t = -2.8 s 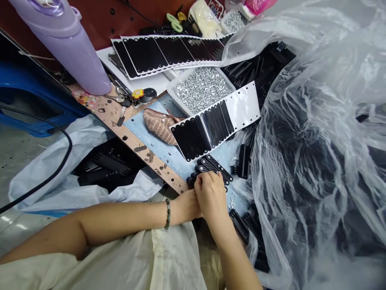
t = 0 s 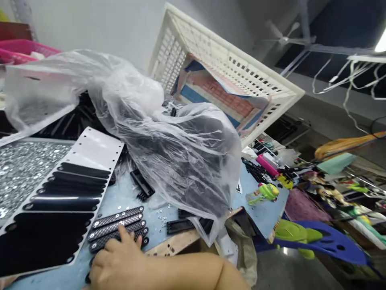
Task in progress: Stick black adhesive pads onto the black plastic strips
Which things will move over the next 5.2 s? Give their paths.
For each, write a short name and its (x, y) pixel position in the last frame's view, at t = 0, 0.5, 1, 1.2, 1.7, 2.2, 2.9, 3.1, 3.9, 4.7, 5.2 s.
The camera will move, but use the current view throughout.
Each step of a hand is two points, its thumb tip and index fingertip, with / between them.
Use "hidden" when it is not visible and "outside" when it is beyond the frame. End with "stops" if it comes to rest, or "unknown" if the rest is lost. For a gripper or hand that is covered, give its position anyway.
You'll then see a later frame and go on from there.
white backing sheet of black pads: (63, 201) (63, 201) (63, 201) (63, 201) (63, 201) (63, 201) (63, 201) (63, 201) (63, 201) (79, 183) (59, 178)
black lattice plastic strip: hidden hidden hidden hidden (119, 263) (119, 260) (124, 258) (117, 261) (119, 259) (100, 268) (100, 268)
black lattice plastic strip: hidden hidden (113, 251) (117, 250) (111, 253) (116, 249) (116, 249) (109, 251) (105, 243) stops
black lattice plastic strip: hidden (122, 233) (122, 233) (122, 233) (122, 233) (122, 233) (121, 235) (110, 240) (118, 232) stops

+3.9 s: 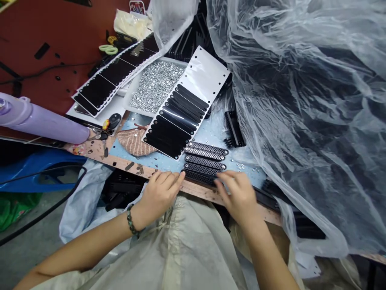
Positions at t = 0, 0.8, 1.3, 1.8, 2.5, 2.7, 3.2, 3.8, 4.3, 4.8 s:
white backing sheet of black pads: (188, 103) (185, 105) (174, 94) (177, 93) (177, 94) (177, 94) (177, 94) (177, 94) (179, 97) (176, 98)
black lattice plastic strip: (201, 179) (189, 176) (189, 176) (189, 176) (193, 173) (193, 173) (199, 173) (202, 174) (197, 175) (197, 175)
black adhesive pad: hidden hidden (162, 130) (212, 150) (191, 172) (191, 171) (199, 172) (202, 173) (196, 173) (196, 173)
black adhesive pad: hidden hidden hidden hidden hidden hidden hidden hidden (165, 123) (183, 100)
left hand: (177, 185)/(186, 175) (157, 130)/(153, 121) (153, 131)/(156, 135) (154, 144)/(153, 133) (183, 172)/(185, 169) (183, 171)/(185, 168) (187, 170)/(187, 168) (188, 170)/(191, 169) (154, 122)/(153, 122) (152, 117)/(154, 122)
right hand: (221, 180)/(218, 173) (182, 146)/(176, 144) (158, 131)/(157, 131) (212, 153)/(213, 149) (191, 175)/(188, 173) (191, 174)/(189, 172) (211, 176)/(210, 175) (214, 175)/(220, 174) (181, 134)/(176, 133) (188, 103)/(182, 97)

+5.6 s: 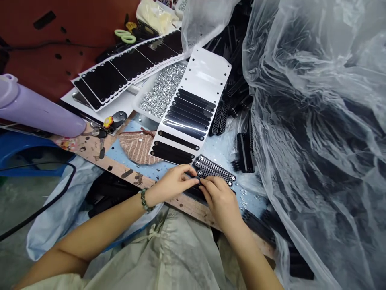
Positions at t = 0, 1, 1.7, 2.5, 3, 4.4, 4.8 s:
white backing sheet of black pads: (192, 109) (192, 109) (192, 109) (192, 109) (197, 104) (201, 101) (201, 101)
black lattice plastic strip: (202, 184) (210, 188) (223, 196) hidden hidden (211, 193) (211, 193)
black adhesive pad: (199, 180) (210, 186) (223, 195) hidden hidden (211, 192) (211, 192)
black adhesive pad: hidden hidden hidden (160, 152) (162, 147) (219, 186) (210, 179)
left hand: (197, 180)/(197, 177) (200, 181)/(202, 180) (208, 206)/(221, 195) (158, 152)/(155, 154) (162, 151)/(165, 153) (199, 175)/(204, 170) (201, 177)/(208, 175)
right hand: (202, 185)/(199, 181) (223, 192)/(223, 196) (238, 205)/(233, 196) (176, 162)/(167, 158) (169, 154)/(166, 148) (213, 185)/(209, 181) (209, 182)/(204, 178)

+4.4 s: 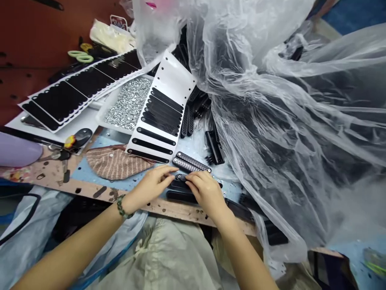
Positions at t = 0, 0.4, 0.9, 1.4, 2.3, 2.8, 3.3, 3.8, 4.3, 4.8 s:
white backing sheet of black pads: (164, 109) (164, 109) (164, 109) (164, 109) (164, 109) (162, 109) (160, 118) stops
black lattice plastic strip: (190, 180) (186, 178) (184, 177) (193, 181) (197, 184) (189, 181) stops
black lattice plastic strip: (190, 168) (190, 168) (190, 168) (190, 168) (190, 168) (190, 168) (190, 168) (180, 163) (181, 164) (183, 165)
black adhesive pad: (187, 179) (183, 177) (184, 176) (193, 181) (197, 183) (189, 181) stops
black adhesive pad: hidden hidden hidden hidden hidden (154, 118) (210, 131) (177, 161) (178, 163) (181, 164)
left hand: (175, 175)/(180, 170) (177, 177)/(184, 174) (182, 178)/(186, 175) (186, 177)/(185, 177) (175, 173)/(177, 164) (147, 118)/(147, 123) (140, 128)/(139, 121) (170, 163)/(178, 156) (172, 164)/(180, 159) (178, 165)/(178, 164)
right hand: (189, 181)/(185, 179) (185, 180)/(181, 177) (186, 181)/(185, 176) (205, 180)/(202, 182) (216, 186)/(214, 175) (159, 125)/(153, 118) (208, 130)/(204, 124) (181, 163)/(178, 161) (182, 166)/(178, 164) (183, 171)/(183, 166)

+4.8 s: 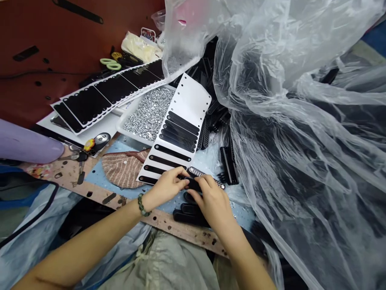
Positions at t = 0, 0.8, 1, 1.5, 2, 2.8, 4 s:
white backing sheet of black pads: (178, 130) (178, 130) (178, 130) (178, 130) (174, 142) (169, 148) (169, 148)
black lattice plastic strip: (194, 182) (200, 187) stops
black adhesive pad: (193, 180) (200, 186) stops
black adhesive pad: hidden hidden hidden hidden (182, 135) (204, 170) (201, 177)
left hand: (190, 182)/(190, 180) (188, 184)/(190, 182) (188, 184)/(190, 183) (188, 185)/(191, 181) (170, 126)/(166, 126) (179, 159)/(187, 149) (196, 171)/(196, 171)
right hand: (195, 189)/(195, 183) (214, 192)/(214, 193) (214, 190)/(212, 192) (215, 189)/(213, 191) (200, 148)/(194, 147) (206, 168)/(203, 166) (215, 178)/(211, 180)

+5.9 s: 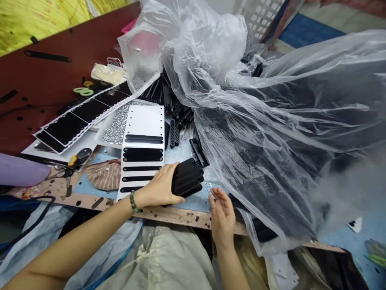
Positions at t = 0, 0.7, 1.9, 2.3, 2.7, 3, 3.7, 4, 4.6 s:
black lattice plastic strip: (184, 193) (189, 209) (178, 195) (179, 190) (174, 203) (174, 207) (181, 207) (182, 205) (184, 202)
black lattice plastic strip: (186, 185) (190, 200) (170, 193) stops
black lattice plastic strip: (188, 177) (192, 189) (181, 178) stops
black lattice plastic strip: (188, 171) (191, 179) (182, 172) stops
black lattice plastic strip: (185, 164) (186, 170) (177, 167) stops
black adhesive pad: (184, 193) (189, 209) (178, 195) (179, 189) (173, 201) (174, 205) hidden hidden hidden
black adhesive pad: (186, 185) (190, 200) (168, 191) stops
black adhesive pad: (188, 177) (192, 189) (181, 177) stops
black adhesive pad: (188, 171) (191, 179) (182, 171) stops
left hand: (184, 199)/(184, 164) (187, 208)/(178, 167) (166, 197)/(170, 174) (156, 195)/(159, 175) (167, 213)/(175, 196) (168, 218)/(176, 198) (173, 218)/(178, 202) (172, 211)/(180, 201) (170, 208)/(179, 203)

